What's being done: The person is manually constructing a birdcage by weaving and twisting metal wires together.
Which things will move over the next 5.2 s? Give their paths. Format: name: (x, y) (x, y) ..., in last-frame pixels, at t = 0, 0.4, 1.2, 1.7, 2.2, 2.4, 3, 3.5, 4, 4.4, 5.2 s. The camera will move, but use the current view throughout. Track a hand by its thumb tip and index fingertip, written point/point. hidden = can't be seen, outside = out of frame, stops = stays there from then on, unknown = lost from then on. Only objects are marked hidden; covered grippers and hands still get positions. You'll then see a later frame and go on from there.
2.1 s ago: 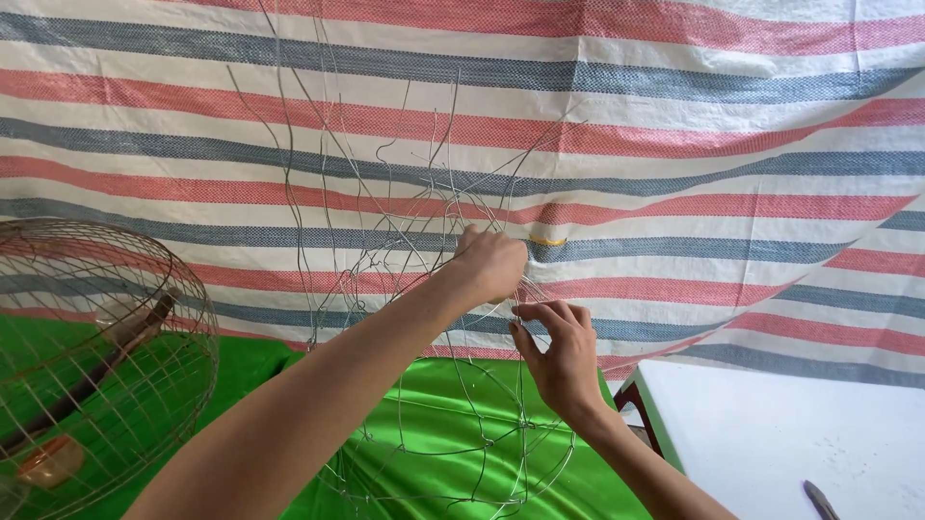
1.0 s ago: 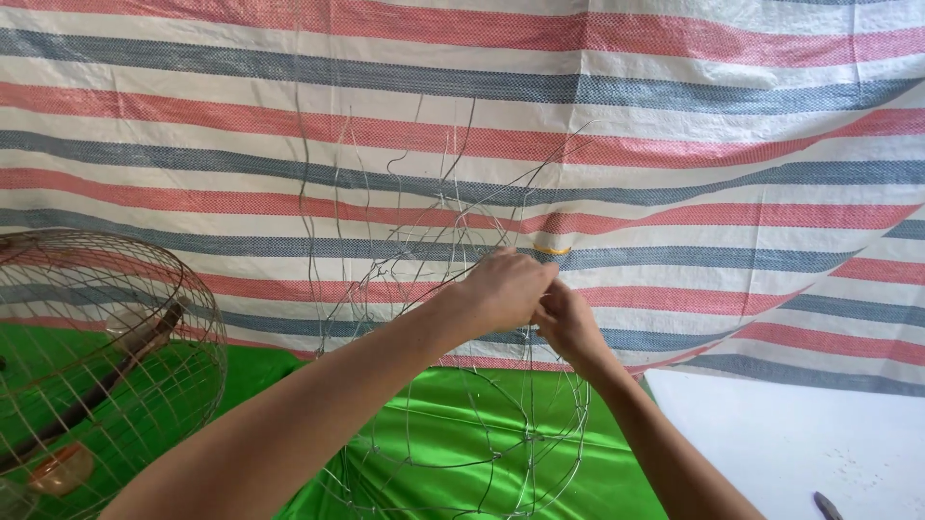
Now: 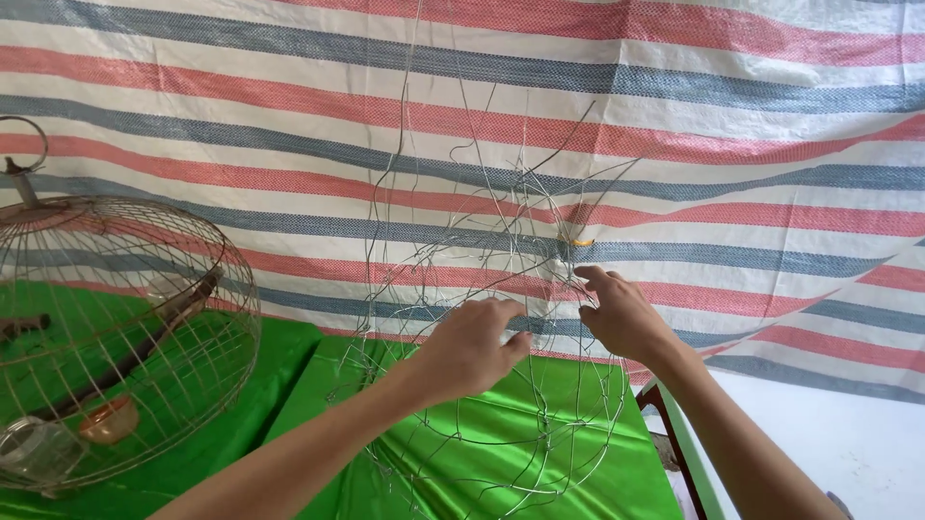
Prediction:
left hand: (527, 345)/(521, 326) (508, 334)/(496, 354) (481, 291)/(458, 275) (477, 249)/(477, 269) (480, 254)/(490, 248) (483, 256)/(494, 248) (471, 236)/(480, 243) (457, 234)/(466, 242) (388, 266)/(400, 262) (340, 328)/(329, 335) (319, 339)/(331, 353)
right hand: (589, 311)/(580, 271) (530, 326)/(516, 310) (495, 354)/(473, 324) (495, 351)/(469, 327) (495, 350)/(475, 325) (498, 346)/(480, 330) (488, 344)/(485, 335) (497, 350)/(499, 346) (507, 345)/(505, 340) (496, 347)/(498, 340) (486, 349)/(488, 340)

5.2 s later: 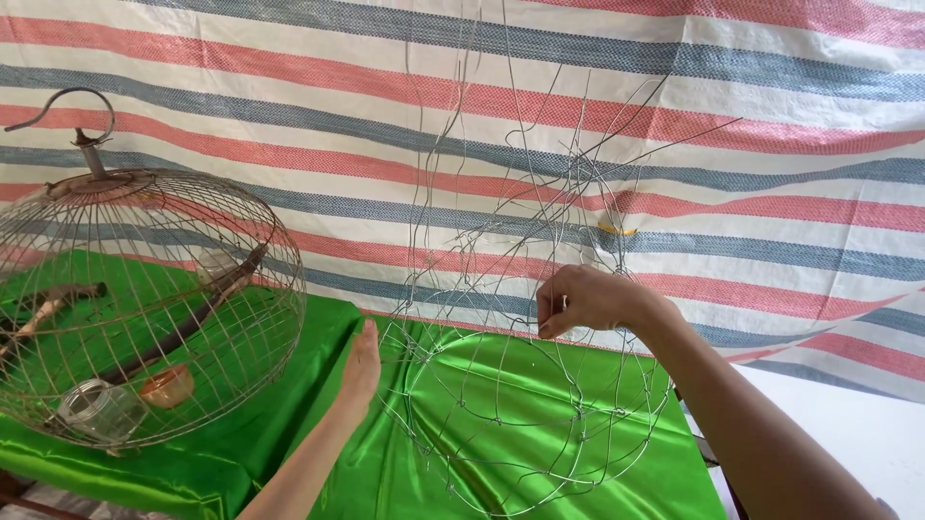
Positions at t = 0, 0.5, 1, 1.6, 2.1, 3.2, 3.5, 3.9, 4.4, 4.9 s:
left hand: (369, 317)/(376, 331) (525, 331)/(517, 297) (529, 342)/(522, 283) (541, 319)/(541, 302) (544, 316)/(542, 326) (543, 318)/(541, 332) (545, 314)/(543, 329) (547, 314)/(547, 328) stops
right hand: (538, 335)/(539, 326) (545, 339)/(551, 332) (540, 340)/(536, 314) (544, 337)/(535, 290) (570, 343)/(566, 302) (610, 324)/(604, 297) (605, 312)/(593, 298) (621, 290)/(607, 281) (613, 289)/(602, 279) (622, 293)/(606, 275)

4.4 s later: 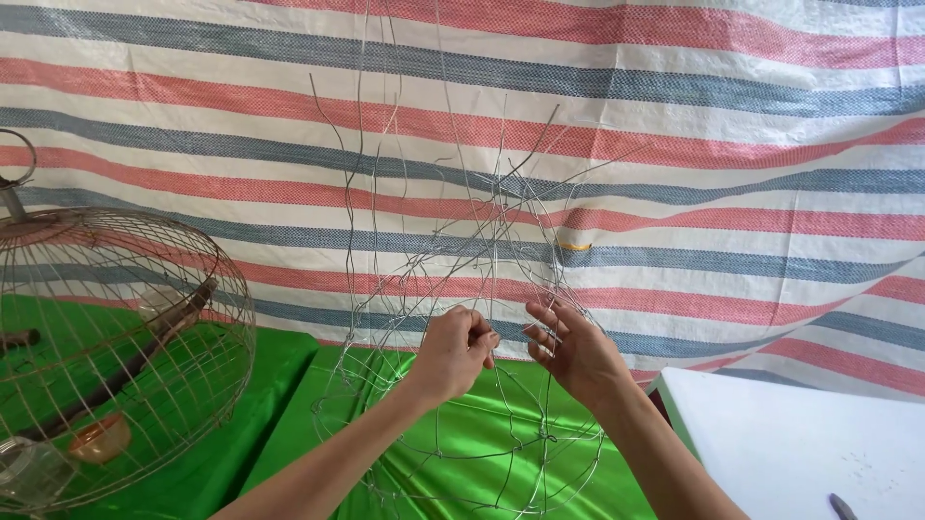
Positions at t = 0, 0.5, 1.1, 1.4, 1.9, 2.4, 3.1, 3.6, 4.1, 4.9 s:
right hand: (557, 307)/(546, 297) (563, 311)/(550, 293) (562, 314)/(559, 300) (559, 319)/(561, 301) (555, 324)/(560, 291) (562, 306)/(558, 290) (554, 310)/(555, 285) (556, 299)/(559, 284) (547, 314)/(536, 305) (546, 285)/(533, 294)

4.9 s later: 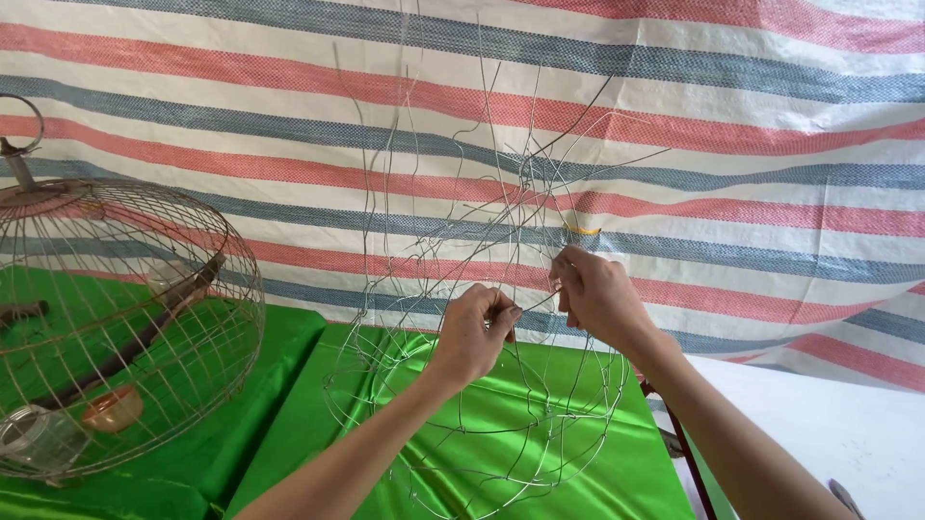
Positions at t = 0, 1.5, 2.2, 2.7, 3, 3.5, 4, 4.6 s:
left hand: (512, 316)/(514, 330) (505, 308)/(508, 319) (495, 308)/(494, 323) (494, 307)/(494, 322) (494, 303)/(497, 318) (490, 298)/(492, 312) stops
right hand: (564, 267)/(550, 276) (542, 270)/(549, 300) (544, 261)/(538, 304) (536, 258)/(524, 308) (531, 264)/(531, 309) (524, 254)/(521, 297) (534, 257)/(526, 304) (525, 251)/(514, 296)

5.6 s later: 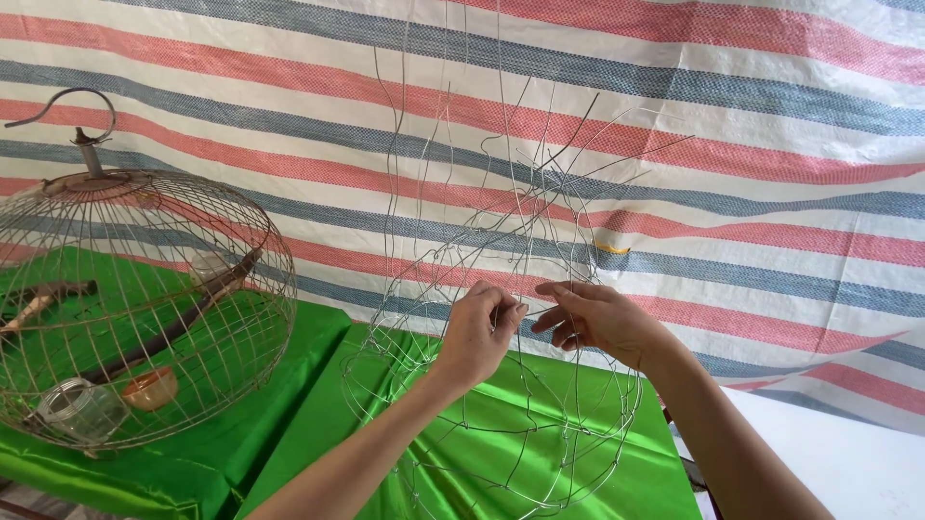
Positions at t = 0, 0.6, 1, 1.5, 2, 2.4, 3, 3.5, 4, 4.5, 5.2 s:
unfinished silver wire cage frame: (496, 334) (494, 334) (497, 335) (496, 335) (499, 339) (505, 335) (517, 331) (515, 336) stops
left hand: (519, 306)/(515, 321) (518, 306)/(517, 321) (520, 304)/(518, 317) (518, 304)/(517, 319) (526, 316)/(520, 312) (513, 417)/(526, 400) (434, 387)/(445, 365) (341, 352)/(345, 337) (345, 360)/(344, 359) (378, 355)/(374, 333) (398, 322)/(394, 328)
right hand: (552, 287)/(539, 290) (552, 294)/(538, 299) (555, 281)/(550, 278) (572, 319)/(575, 296) (520, 332)/(520, 310) (531, 335)/(533, 332) (539, 317)/(544, 316) (548, 347)/(552, 344) (550, 340)/(547, 330) (548, 340)/(549, 338) (542, 346)/(541, 342)

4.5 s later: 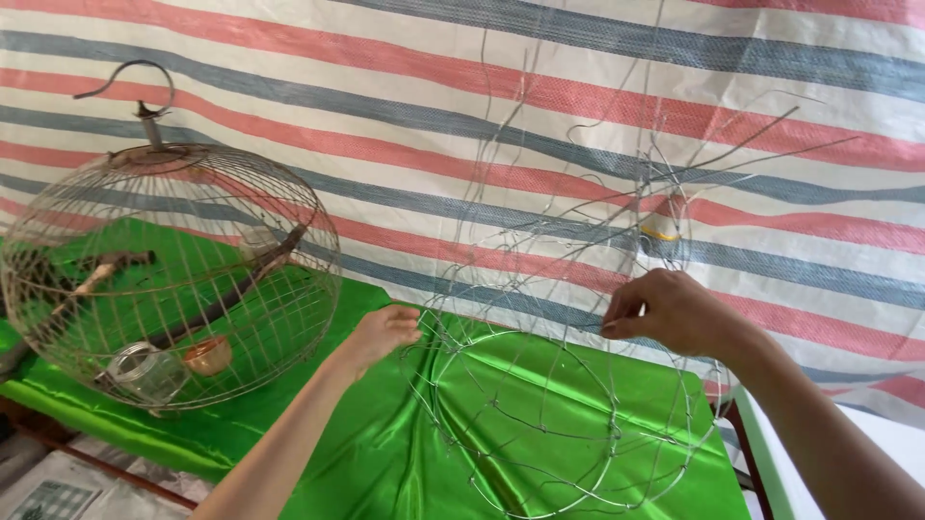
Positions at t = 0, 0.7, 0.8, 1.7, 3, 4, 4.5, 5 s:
left hand: (423, 335)/(418, 313) (439, 304)/(434, 309) (436, 305)/(433, 313) (439, 291)/(428, 282) (386, 359)/(392, 308) (423, 337)/(411, 294) (407, 331)/(408, 281) (398, 359)/(394, 342)
right hand: (606, 330)/(606, 327) (600, 336)/(597, 331) (599, 336)/(596, 332) (594, 332)/(592, 330) (592, 338)/(598, 341) (579, 330)/(586, 332) (576, 324)/(583, 325) (586, 320)/(594, 322)

